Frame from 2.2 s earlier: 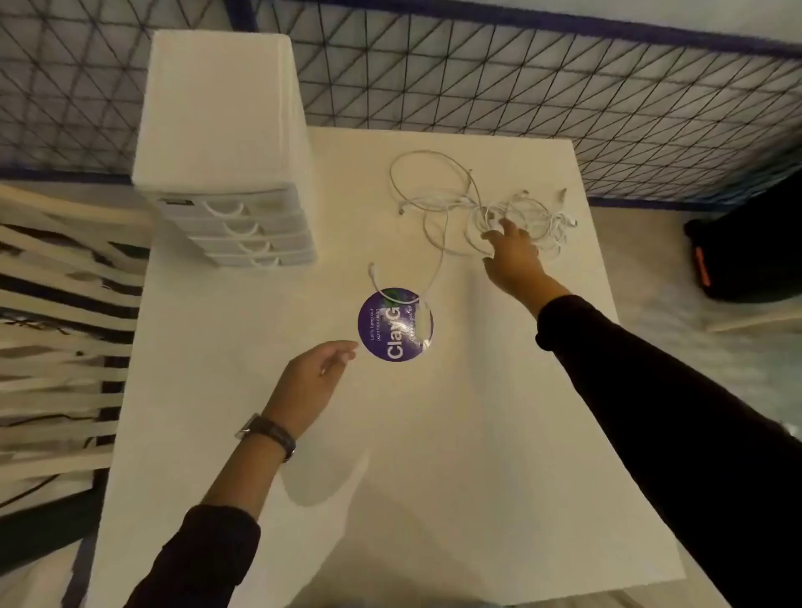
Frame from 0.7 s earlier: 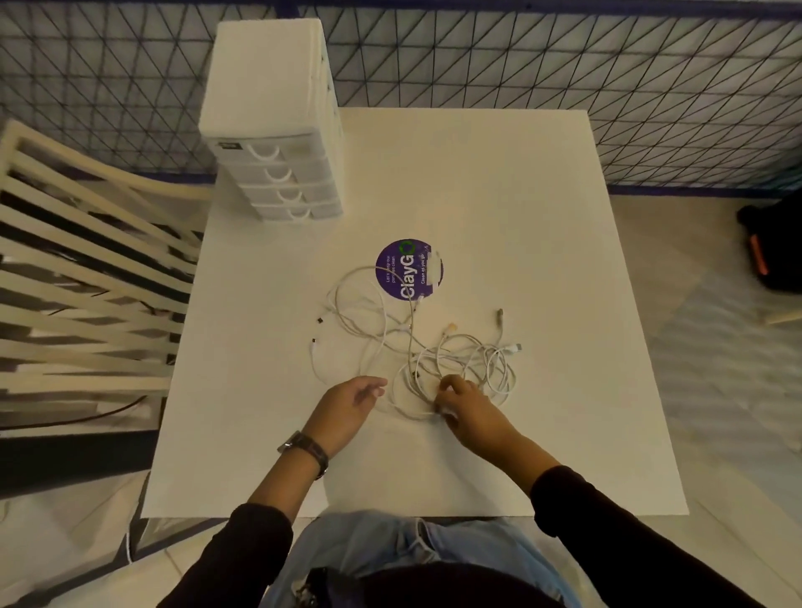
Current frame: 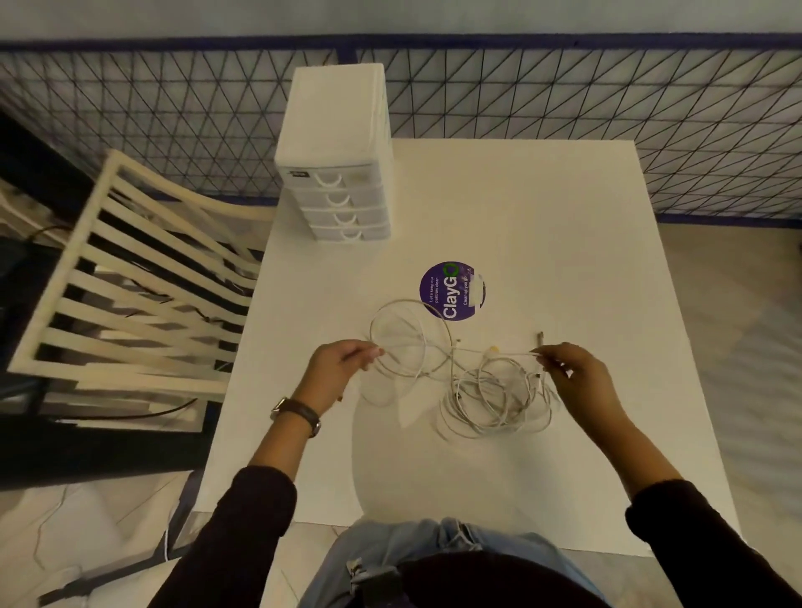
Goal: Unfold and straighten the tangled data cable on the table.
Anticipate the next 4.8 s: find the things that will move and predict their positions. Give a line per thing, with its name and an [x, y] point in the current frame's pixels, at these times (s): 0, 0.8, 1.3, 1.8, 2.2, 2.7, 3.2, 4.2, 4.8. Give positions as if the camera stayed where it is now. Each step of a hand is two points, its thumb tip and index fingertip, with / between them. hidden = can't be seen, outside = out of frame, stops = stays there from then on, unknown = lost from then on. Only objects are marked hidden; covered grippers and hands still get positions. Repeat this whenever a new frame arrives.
bunch of white data cables: [470, 382] [493, 378] [487, 372] [458, 364] [456, 365] [482, 381] [502, 392] [489, 370] [454, 330]
left hand: [376, 351]/[383, 355] [339, 365]/[353, 360] [449, 328]/[464, 354] [282, 266]/[285, 287] [248, 304]/[257, 310] [392, 411]/[399, 434] [473, 386]/[467, 390] [498, 290]/[520, 302] [440, 324]/[439, 345]
right hand: [542, 361]/[532, 357] [547, 296]/[536, 302] [512, 309]/[502, 290] [490, 376]/[479, 385] [481, 354]/[476, 331] [594, 289]/[571, 312] [572, 410]/[559, 422] [554, 308]/[524, 327] [575, 101]/[550, 125]

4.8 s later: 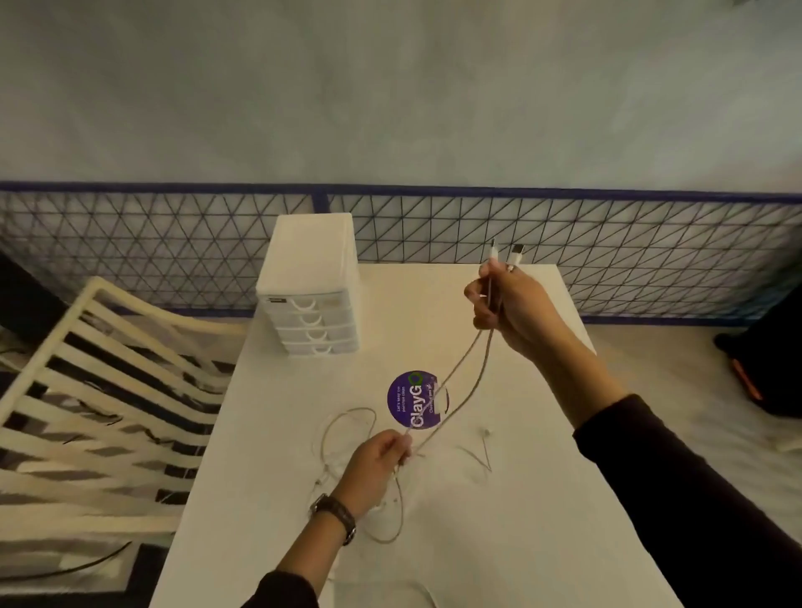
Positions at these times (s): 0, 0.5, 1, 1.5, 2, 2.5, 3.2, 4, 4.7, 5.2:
bunch of white data cables: [420, 441] [438, 435] [433, 407] [423, 376] [418, 360] [423, 373] [425, 403] [427, 398] [416, 419] [405, 426]
left hand: [407, 435]/[407, 457] [407, 397]/[410, 419] [420, 451]/[412, 483] [418, 308]/[420, 349] [380, 241]/[395, 283] [456, 251]/[447, 309] [371, 443]/[385, 448] [334, 437]/[359, 431] [372, 420]/[373, 425] [367, 393]/[377, 386]
right hand: [495, 258]/[479, 275] [507, 271]/[494, 282] [563, 137]/[558, 138] [508, 222]/[489, 234] [514, 239]/[494, 253] [456, 256]/[441, 293] [538, 269]/[524, 285] [599, 294]/[589, 298] [544, 329]/[523, 339] [408, 404]/[421, 379]

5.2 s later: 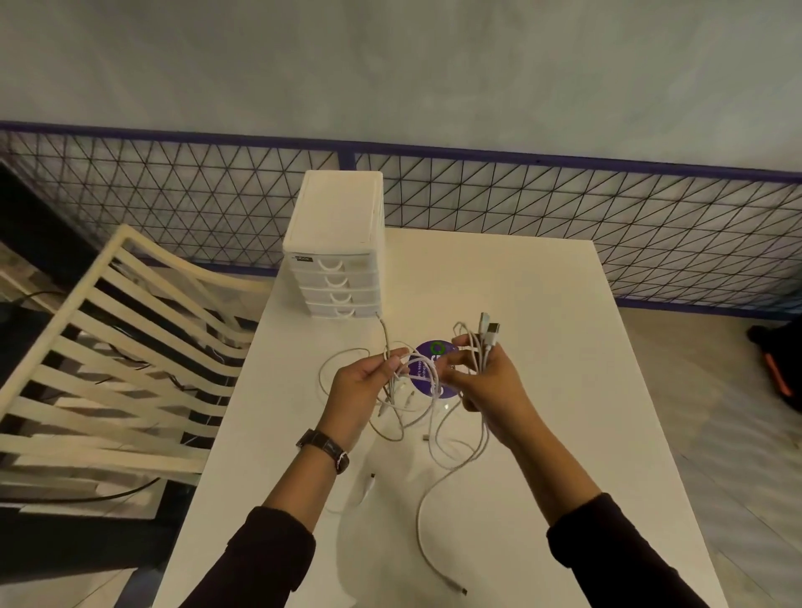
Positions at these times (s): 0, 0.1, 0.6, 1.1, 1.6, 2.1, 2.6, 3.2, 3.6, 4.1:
bunch of white data cables: [432, 395] [432, 395] [440, 394] [442, 387] [431, 388] [449, 381] [465, 380] [535, 364] [528, 380] [478, 425]
left hand: [394, 358]/[406, 352] [396, 356]/[408, 349] [396, 359]/[391, 348] [392, 353]/[406, 348] [379, 349]/[382, 344] [415, 386]/[432, 368] [396, 375]/[396, 393] [263, 379]/[267, 373] [341, 383]/[351, 379] [370, 356]/[378, 374]
right hand: [437, 373]/[452, 349] [434, 366]/[453, 345] [451, 368]/[473, 346] [456, 360]/[471, 336] [436, 371]/[449, 353] [456, 356]/[482, 352] [496, 340]/[520, 340] [569, 345]/[573, 338] [552, 353]/[552, 348] [539, 349]/[520, 370]

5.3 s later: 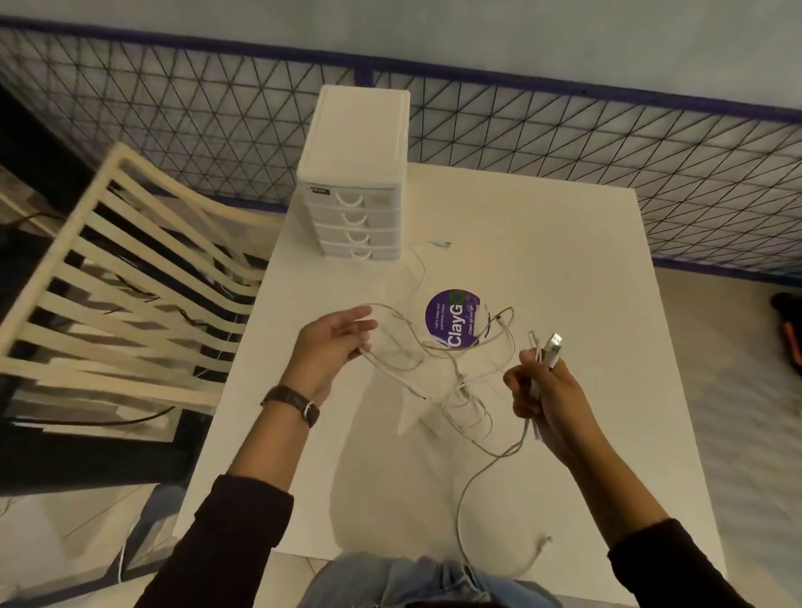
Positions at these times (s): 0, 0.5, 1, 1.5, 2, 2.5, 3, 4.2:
bunch of white data cables: [464, 389] [432, 326] [499, 342] [510, 350] [508, 353] [529, 371] [521, 378] [503, 383]
left hand: [365, 337]/[371, 311] [404, 256]/[434, 185] [270, 262]/[260, 220] [305, 322]/[308, 312] [503, 293]/[513, 292] [281, 256]/[274, 241] [509, 321]/[519, 290] [454, 293]/[480, 284]
right hand: [520, 354]/[522, 367] [418, 302]/[425, 302] [528, 298]/[528, 306] [530, 295]/[533, 305] [517, 296]/[520, 306] [547, 299]/[542, 307] [520, 284]/[505, 311] [536, 298]/[516, 321]

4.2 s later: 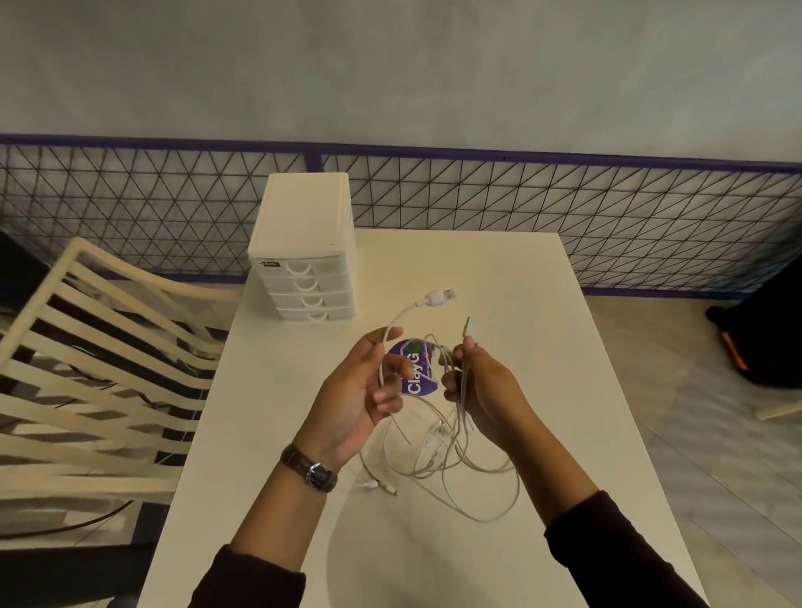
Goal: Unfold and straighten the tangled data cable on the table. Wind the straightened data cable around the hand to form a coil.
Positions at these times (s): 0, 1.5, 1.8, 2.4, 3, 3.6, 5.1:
bunch of white data cables: [441, 420] [443, 439] [444, 438] [440, 435] [448, 384] [469, 351] [424, 357]
left hand: [386, 343]/[406, 332] [437, 357]/[447, 362] [434, 358]/[445, 365] [386, 327]/[385, 319] [352, 371]/[349, 361] [521, 287]/[509, 251] [388, 207]/[379, 231]
right hand: [464, 338]/[449, 361] [449, 344]/[416, 346] [434, 348]/[426, 334] [427, 382]/[417, 410] [563, 251]/[535, 266] [515, 187]/[491, 188] [530, 311]/[507, 321]

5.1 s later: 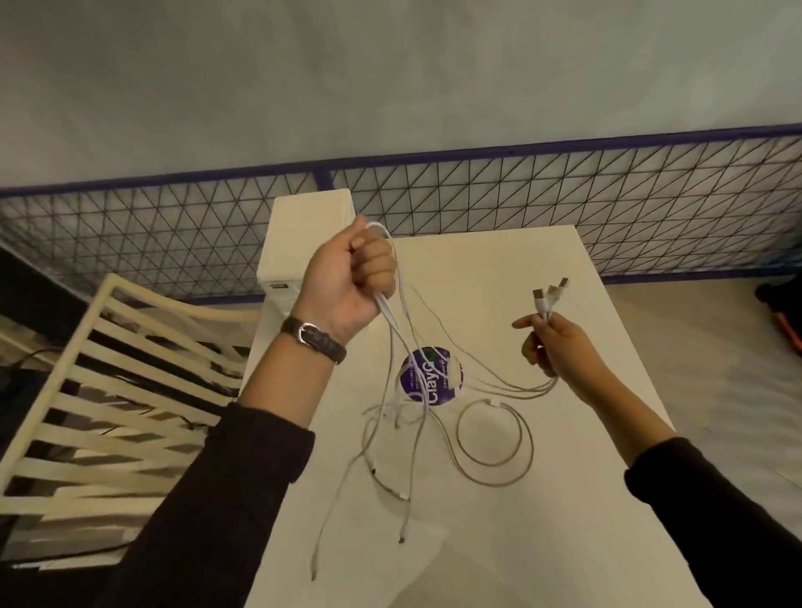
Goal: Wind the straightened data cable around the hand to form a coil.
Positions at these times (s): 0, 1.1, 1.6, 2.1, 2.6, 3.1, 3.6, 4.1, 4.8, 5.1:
bunch of white data cables: [426, 370] [446, 330] [496, 356] [480, 358] [427, 384] [424, 385] [431, 386] [424, 391] [427, 392] [441, 393]
left hand: [373, 225]/[363, 251] [412, 275]/[420, 349] [359, 409]/[360, 396] [310, 383]/[309, 384] [356, 372]/[348, 371] [393, 377]/[403, 363] [372, 377]/[384, 371] [380, 395]/[374, 376] [320, 362]/[319, 387] [279, 410]/[279, 404]
right hand: [537, 314]/[514, 325] [469, 248]/[442, 256] [563, 257]/[538, 269] [560, 286]/[540, 300] [484, 322]/[467, 334] [429, 344]/[416, 371] [460, 336]/[447, 358] [441, 347]/[430, 369] [446, 349]/[432, 364] [472, 334]/[453, 348]

